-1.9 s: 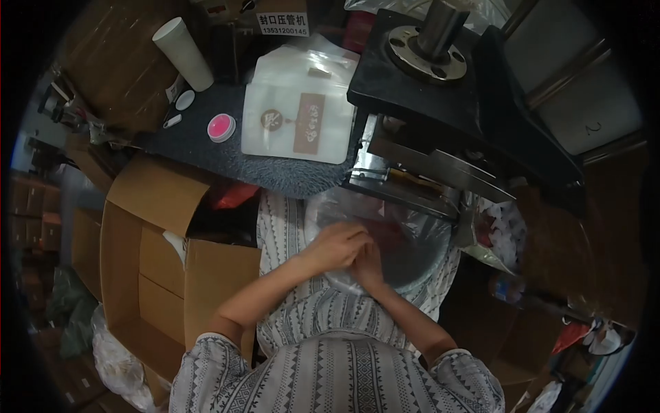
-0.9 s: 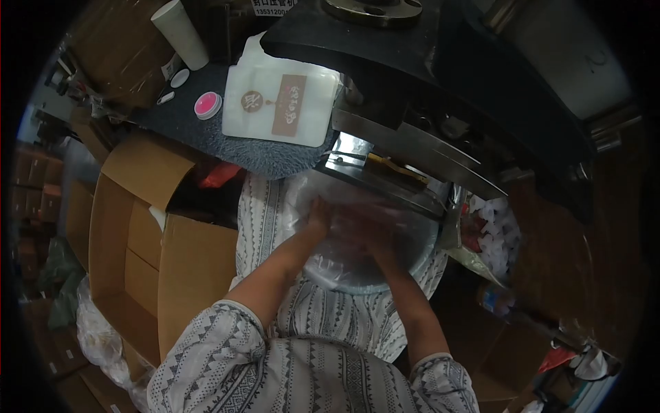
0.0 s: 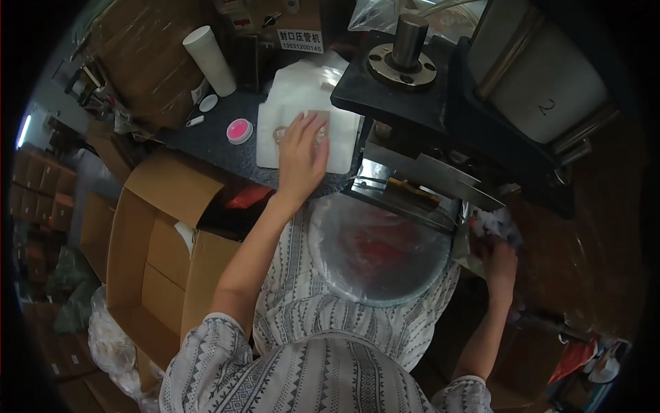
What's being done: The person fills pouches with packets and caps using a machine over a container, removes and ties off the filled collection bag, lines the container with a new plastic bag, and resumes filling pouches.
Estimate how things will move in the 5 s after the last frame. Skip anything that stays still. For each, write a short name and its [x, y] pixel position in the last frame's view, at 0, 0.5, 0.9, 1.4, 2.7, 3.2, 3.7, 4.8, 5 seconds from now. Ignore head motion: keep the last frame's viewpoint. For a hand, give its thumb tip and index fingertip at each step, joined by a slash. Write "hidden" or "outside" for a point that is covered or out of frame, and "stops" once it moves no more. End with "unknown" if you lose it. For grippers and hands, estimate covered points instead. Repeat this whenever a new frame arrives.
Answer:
clear pouch with gold label: [307, 134] [307, 134] [307, 134] [307, 134] [305, 181] [349, 226] [389, 251] [402, 247] hidden
clear pouch with gold label: hidden hidden hidden hidden [314, 143] [314, 143] [314, 143] [353, 223] [386, 242]
white plastic spout cap: hidden hidden hidden hidden [482, 250] [407, 237] [416, 206] hidden hidden
left hand: [330, 149]/[324, 129] [316, 155]/[303, 127] [231, 138]/[225, 119] [229, 137]/[221, 125] [309, 205]/[309, 185] [340, 241]/[346, 235] [386, 241]/[383, 243] [338, 231]/[346, 224] [372, 247]/[375, 242]
right hand: [486, 247]/[488, 243] [485, 247]/[488, 240] [486, 246]/[491, 238] [485, 246]/[489, 238] [479, 252]/[482, 239] [407, 247]/[414, 233] [432, 236]/[438, 216] [423, 239]/[417, 224] [425, 240]/[422, 224]

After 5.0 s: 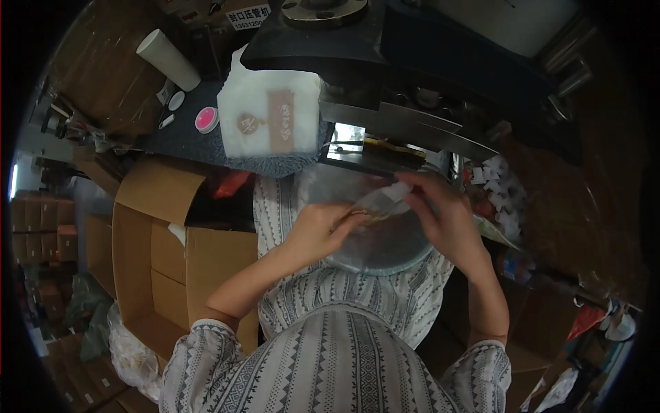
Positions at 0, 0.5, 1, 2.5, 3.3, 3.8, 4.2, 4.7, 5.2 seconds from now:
clear pouch with gold label: [366, 210] [381, 205] [381, 205] hidden hidden hidden hidden hidden hidden
clear pouch with gold label: [271, 120] [271, 120] [284, 182] [380, 209] hidden hidden hidden hidden hidden
clear pouch with gold label: hidden hidden [269, 120] [299, 188] [384, 214] [377, 206] hidden hidden hidden
clear pouch with gold label: hidden hidden hidden [270, 121] [270, 121] [280, 183] [361, 222] [379, 212] [379, 212]
clear pouch with gold label: hidden hidden hidden hidden hidden [274, 131] [274, 131] [275, 134] [318, 199]
white plastic spout cap: hidden hidden hidden hidden hidden [409, 191] [394, 172] hidden hidden
left hand: [354, 216]/[357, 210] [323, 153]/[304, 127] [282, 191]/[286, 183] [300, 198]/[305, 189] [371, 171]/[368, 171] [281, 188]/[284, 177] [364, 207]/[362, 206] [305, 162]/[292, 140] [305, 205]/[312, 197]
right hand: [409, 202]/[402, 184] [474, 184]/[477, 170] [472, 199]/[471, 183] [434, 200]/[433, 190] [480, 191]/[481, 178] [420, 200]/[420, 182] [412, 193]/[414, 168] [485, 198]/[486, 190] [386, 207]/[389, 185]

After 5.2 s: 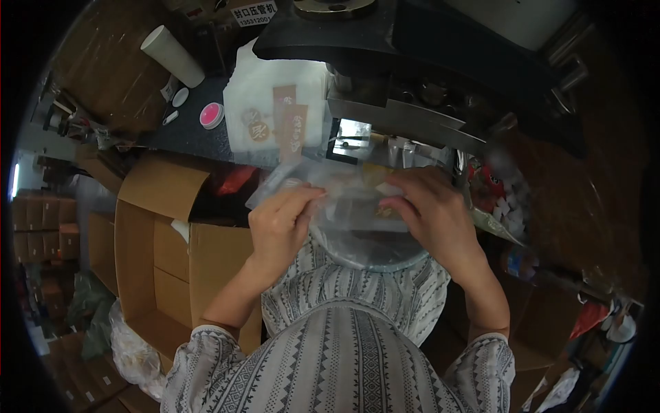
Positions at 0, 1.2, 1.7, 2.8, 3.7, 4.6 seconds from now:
clear pouch with gold label: [325, 192] [389, 195] hidden hidden hidden hidden
clear pouch with gold label: [282, 130] [284, 147] [344, 196] [384, 205] hidden hidden
clear pouch with gold label: hidden [279, 110] [279, 110] [295, 171] [387, 201] hidden
clear pouch with gold label: hidden hidden hidden [277, 114] [284, 124] [376, 215]
left hand: [311, 199]/[318, 191] [290, 178]/[288, 149] [327, 209]/[329, 200] [288, 183]/[290, 176] [310, 168]/[296, 135] [380, 218]/[378, 214]
right hand: [393, 200]/[396, 178] [498, 203]/[502, 200] [396, 197]/[408, 176] [406, 193]/[402, 175] [493, 198]/[496, 191] [409, 207]/[407, 189]

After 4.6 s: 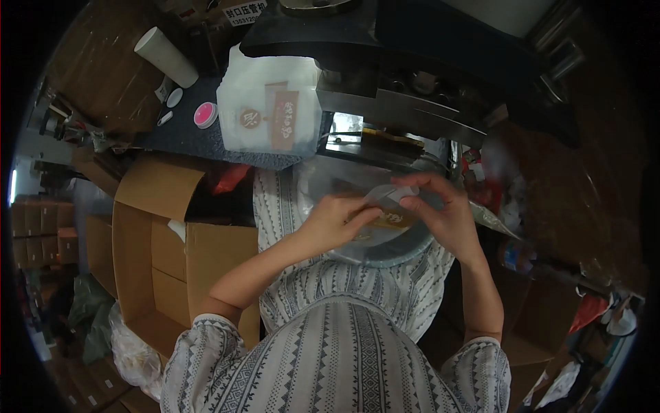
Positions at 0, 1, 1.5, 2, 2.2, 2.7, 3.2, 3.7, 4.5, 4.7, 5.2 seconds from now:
clear pouch with gold label: [369, 210] [380, 197] [380, 197] hidden hidden hidden hidden hidden hidden hidden hidden
clear pouch with gold label: [274, 120] [274, 120] [294, 167] [383, 204] [383, 201] [381, 192] hidden hidden hidden hidden hidden
clear pouch with gold label: hidden hidden [274, 125] [274, 125] [274, 125] [282, 174] [372, 218] [383, 190] [383, 190] hidden hidden
clear pouch with gold label: hidden hidden hidden hidden hidden [267, 112] [267, 112] [268, 113] [352, 195] [377, 199] [379, 199]
white plastic spout cap: hidden hidden [385, 177] [399, 140] hidden hidden hidden hidden hidden hidden hidden
white plastic spout cap: hidden hidden hidden hidden hidden [467, 186] [400, 173] hidden hidden hidden hidden
white plastic spout cap: hidden hidden hidden hidden hidden hidden hidden hidden [405, 176] [423, 173] [412, 182]
left hand: [374, 213]/[372, 209] [345, 148]/[337, 138] [290, 183]/[293, 175] [376, 176]/[374, 181] [368, 158]/[365, 159] [277, 185]/[281, 173] [365, 210]/[365, 208] [316, 141]/[304, 126] [371, 211]/[372, 209] [380, 205]/[378, 200] [377, 205]/[376, 198]
right hand: [403, 201]/[401, 183] [483, 176]/[487, 161] [397, 189]/[394, 168] [440, 184]/[443, 163] [486, 181]/[493, 172] [470, 193]/[468, 175] [409, 187]/[415, 170] [488, 192]/[489, 179] [409, 186]/[405, 168] [428, 184]/[424, 166] [418, 188]/[415, 171]

